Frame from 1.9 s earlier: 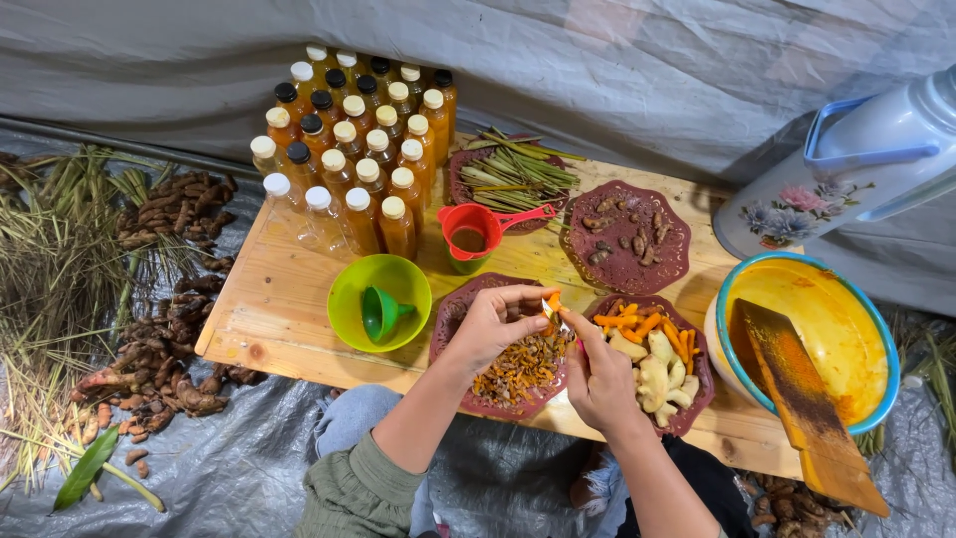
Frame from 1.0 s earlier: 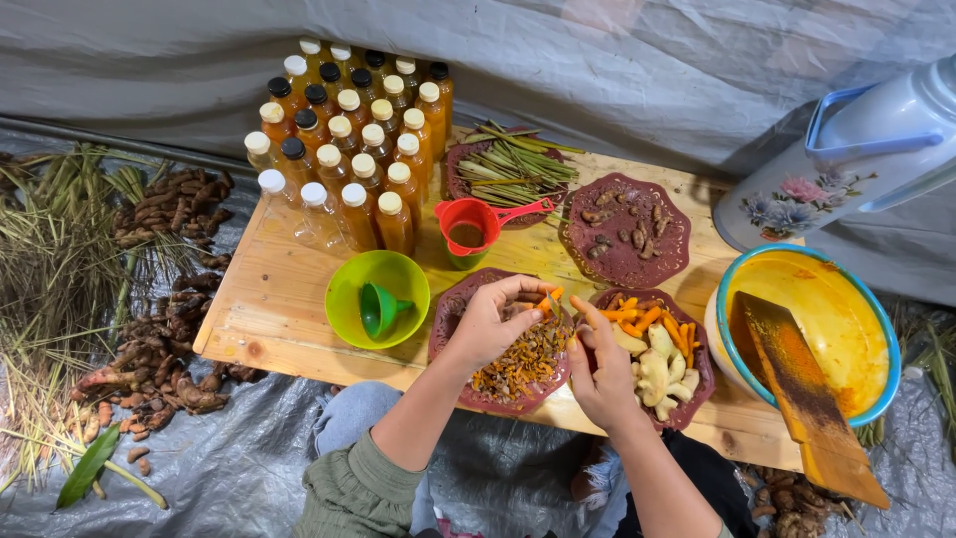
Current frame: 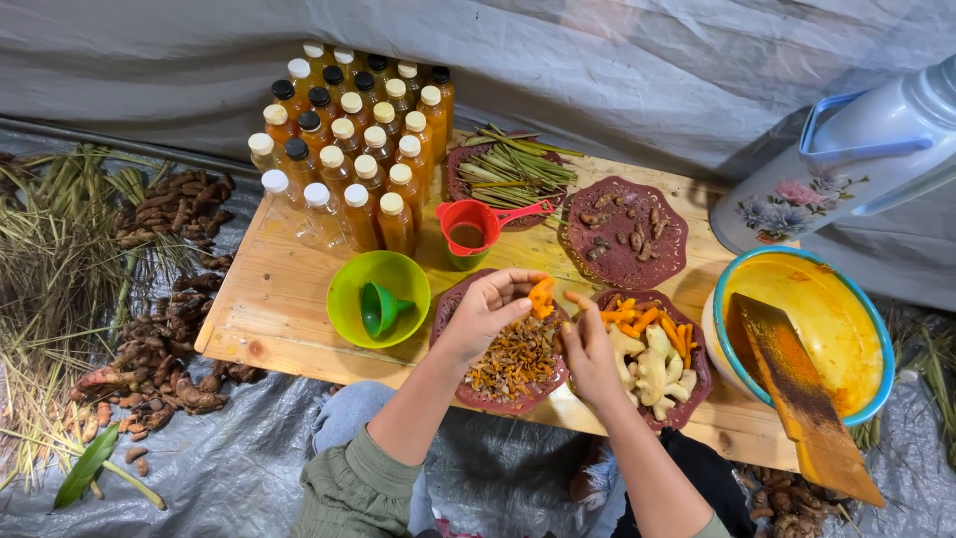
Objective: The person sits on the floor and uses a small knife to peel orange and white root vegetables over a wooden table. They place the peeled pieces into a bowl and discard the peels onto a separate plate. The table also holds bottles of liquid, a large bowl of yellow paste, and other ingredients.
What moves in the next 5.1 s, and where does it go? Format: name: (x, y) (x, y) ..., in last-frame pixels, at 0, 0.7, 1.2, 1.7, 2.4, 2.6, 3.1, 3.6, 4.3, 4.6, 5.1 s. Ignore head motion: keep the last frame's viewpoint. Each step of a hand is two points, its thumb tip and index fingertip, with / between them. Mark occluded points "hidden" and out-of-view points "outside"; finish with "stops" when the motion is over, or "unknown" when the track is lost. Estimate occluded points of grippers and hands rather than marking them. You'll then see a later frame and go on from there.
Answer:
small knife with pink handle: (569, 318) (543, 326) (539, 334) (532, 332) (537, 334) (537, 334) (529, 331) (524, 336) (757, 300) (771, 305) (788, 317)
knobbly peeled orange turmeric piece: (541, 297) (453, 285) (423, 282) (421, 283) (427, 286) (428, 285) (427, 286) (428, 291) (602, 327) (642, 320) (632, 321)
left hand: (532, 305)/(544, 275) (442, 286)/(447, 254) (411, 286)/(413, 258) (408, 288)/(409, 261) (414, 290)/(416, 261) (415, 290)/(417, 261) (415, 291)/(416, 264) (416, 294)/(417, 266) (597, 335)/(597, 306) (642, 332)/(646, 310) (582, 260)/(584, 246)
right hand: (568, 324)/(563, 292) (552, 335)/(541, 315) (538, 342)/(534, 321) (536, 339)/(533, 328) (539, 347)/(532, 320) (537, 345)/(537, 332) (536, 345)/(530, 332) (534, 353)/(532, 334) (771, 298)/(788, 292) (786, 305)/(795, 298) (801, 309)/(792, 295)

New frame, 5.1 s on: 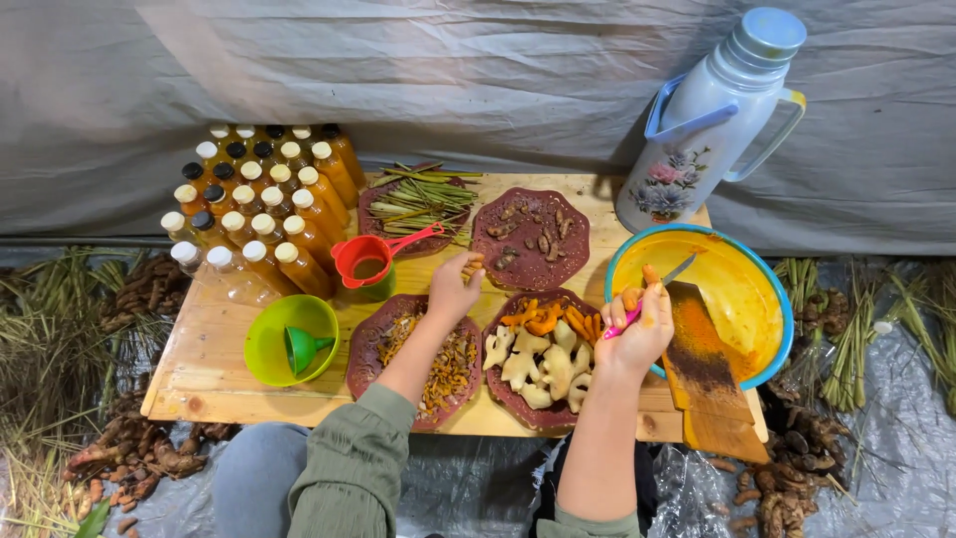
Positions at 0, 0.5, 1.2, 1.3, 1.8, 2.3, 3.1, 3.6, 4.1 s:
small knife with pink handle: (653, 293) (643, 291) (642, 286) (639, 287) (578, 270) (478, 308) (527, 255) (524, 253) (463, 332)
brown-skinned turmeric root: (562, 223) (562, 223) (513, 221) (514, 232) (450, 302) (437, 333) (393, 317) (397, 318) (417, 355)
curved brown turmeric piece: hidden hidden hidden hidden hidden (455, 321) (516, 258) (492, 263) (471, 280)
left hand: (481, 274)/(482, 260) (490, 239)/(490, 222) (505, 232)/(508, 223) (503, 245)/(509, 237) (443, 310)/(453, 303) (436, 347)/(441, 331) (403, 328)/(406, 307) (410, 326)/(414, 306) (407, 352)/(420, 336)
right hand: (663, 283)/(652, 270) (647, 283)/(640, 264) (641, 277)/(638, 260) (640, 279)/(636, 262) (568, 275)/(565, 267) (456, 322)/(459, 313) (513, 260)/(526, 257) (496, 268)/(510, 248) (440, 365)/(446, 310)

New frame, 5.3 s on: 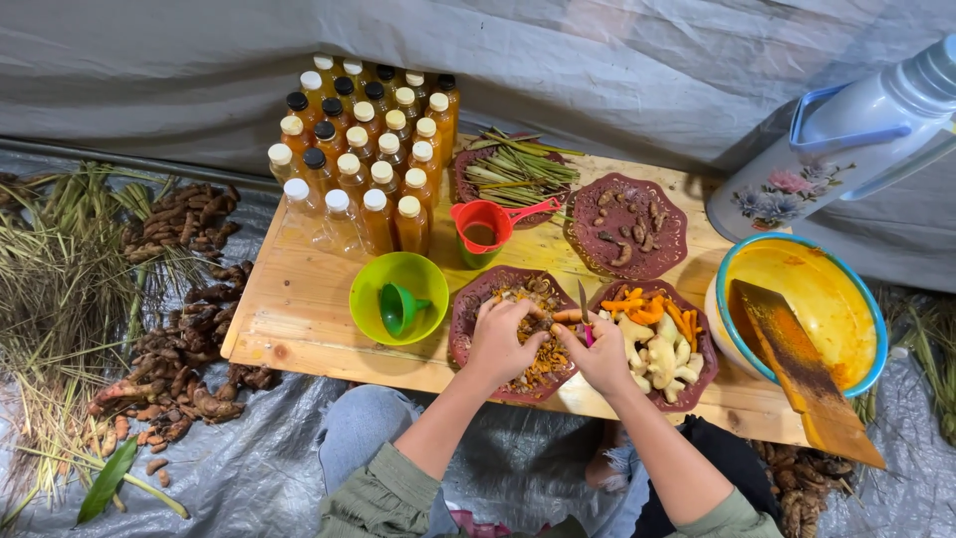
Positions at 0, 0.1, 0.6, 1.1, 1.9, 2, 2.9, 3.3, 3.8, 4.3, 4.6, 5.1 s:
small knife with pink handle: (584, 317) (583, 317) (595, 301) (551, 321) (545, 324) (544, 325) (543, 333) stops
brown-skinned turmeric root: (550, 315) (549, 316) (553, 322) (537, 312) (530, 313) (529, 314) (523, 314) (522, 314) (528, 322) (527, 326) (527, 331) (530, 335)
left hand: (542, 333)/(541, 319) (540, 334)/(540, 318) (542, 326)/(547, 317) (535, 313)/(533, 296) (531, 326)/(526, 297) (530, 327)/(526, 299) (521, 323)/(516, 299) (517, 317)/(517, 297) (520, 316)/(522, 308) (522, 318)/(526, 320) (524, 324)/(528, 327) (524, 330)/(526, 333)
right hand: (558, 331)/(558, 318) (556, 332)/(557, 318) (569, 320)/(565, 310) (560, 332)/(545, 300) (558, 337)/(536, 303) (555, 336)/(535, 302) (551, 343)/(537, 319) (554, 346)/(537, 313) (549, 350)/(536, 314) (550, 347)/(537, 315) (549, 348)/(536, 320) (545, 345)/(537, 334)

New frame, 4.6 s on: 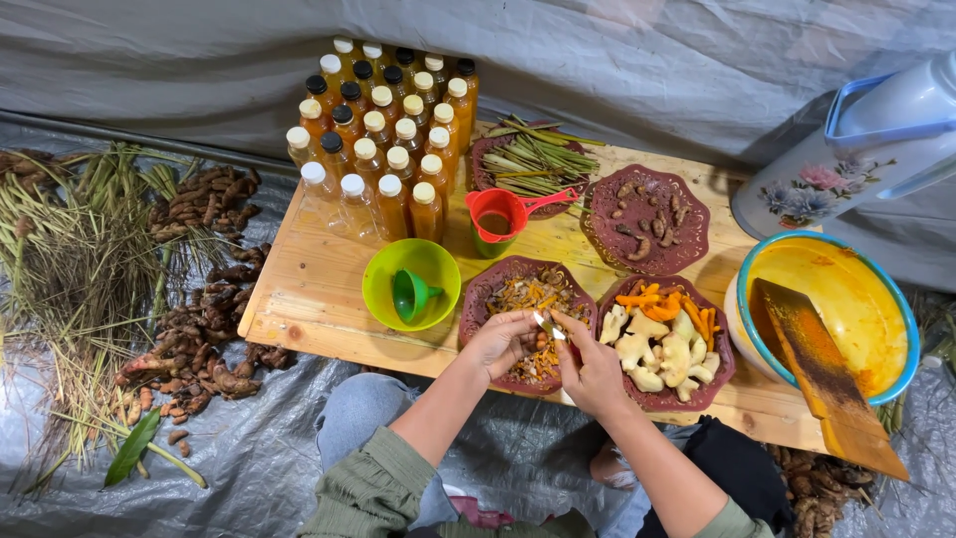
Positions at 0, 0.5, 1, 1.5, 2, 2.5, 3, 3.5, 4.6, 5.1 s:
small knife with pink handle: (557, 332) (556, 332) (562, 315) (560, 315) (577, 329) (594, 313) (590, 318) (553, 313) (556, 311) (551, 317)
brown-skinned turmeric root: (541, 324) (543, 329) (541, 317) (523, 308) (548, 314) (560, 309) (560, 305) (537, 301) stops
left hand: (537, 317)/(542, 321) (537, 323)/(539, 327) (537, 320)/(537, 308) (529, 320)/(525, 295) (537, 318)/(534, 303) (535, 309)/(525, 331) (542, 314)/(546, 303) (524, 294)/(525, 285) (532, 297)/(527, 288) (529, 293)/(527, 280)
right hand: (561, 342)/(549, 314) (557, 340)/(550, 329) (571, 324)/(560, 319) (565, 330)/(551, 325) (545, 341)/(555, 310) (563, 322)/(574, 311) (565, 319)/(574, 312) (563, 327)/(556, 291) (563, 321)/(550, 298) (559, 329)/(543, 300)

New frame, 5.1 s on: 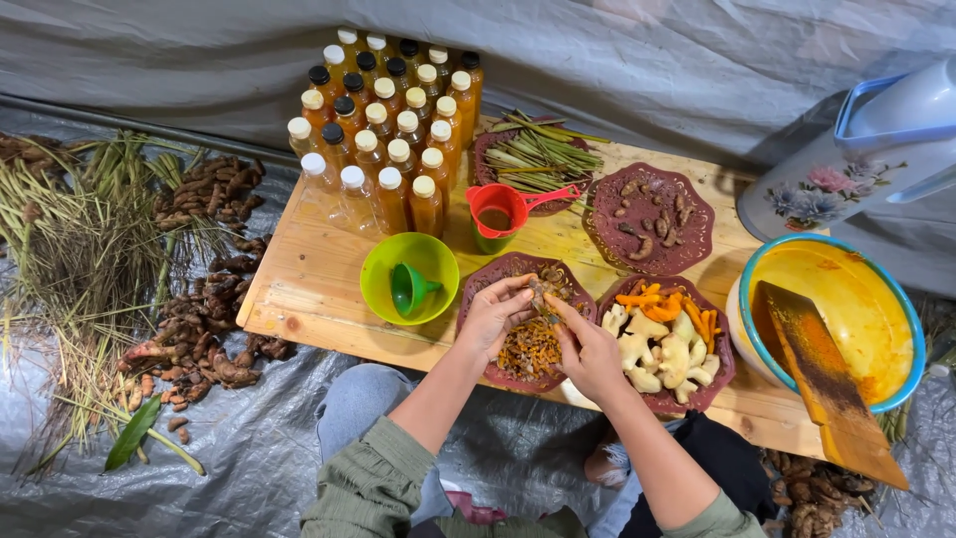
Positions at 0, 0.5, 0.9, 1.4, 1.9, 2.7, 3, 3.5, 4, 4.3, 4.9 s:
left hand: (532, 291)/(530, 277) (531, 291)/(528, 274) (537, 301)/(533, 283) (529, 288)/(526, 272) (532, 295)/(529, 280) (527, 296)/(527, 282) (526, 296)/(527, 281) (527, 292)/(528, 275) (529, 300)/(529, 279) (534, 304)/(533, 285) (538, 315)/(539, 297)

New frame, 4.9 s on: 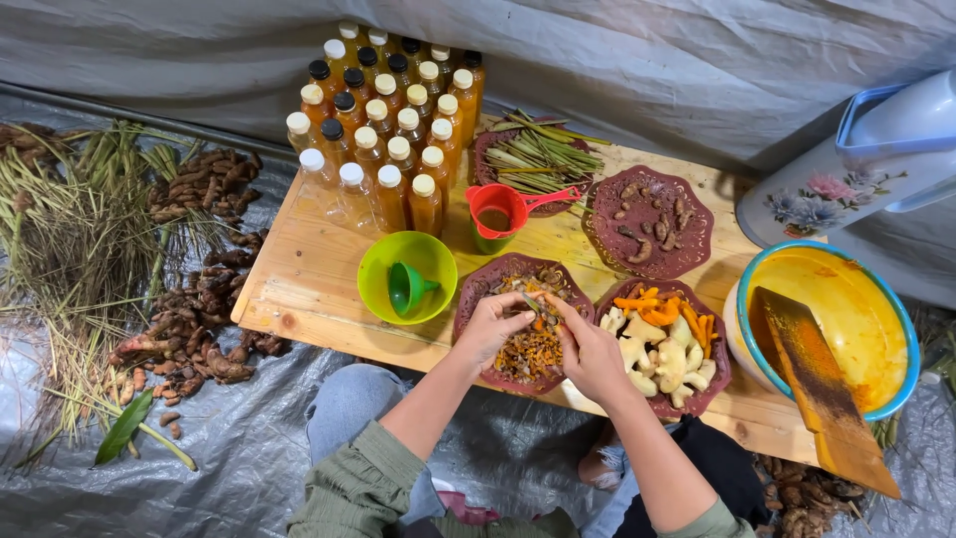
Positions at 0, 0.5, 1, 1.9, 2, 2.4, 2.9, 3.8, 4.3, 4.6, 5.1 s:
left hand: (536, 316)/(538, 298) (537, 325)/(537, 307) (532, 322)/(535, 310) (522, 301)/(525, 292) (521, 303)/(525, 292) (518, 303)/(525, 289) (518, 314)/(526, 289) (526, 306)/(530, 284) stops

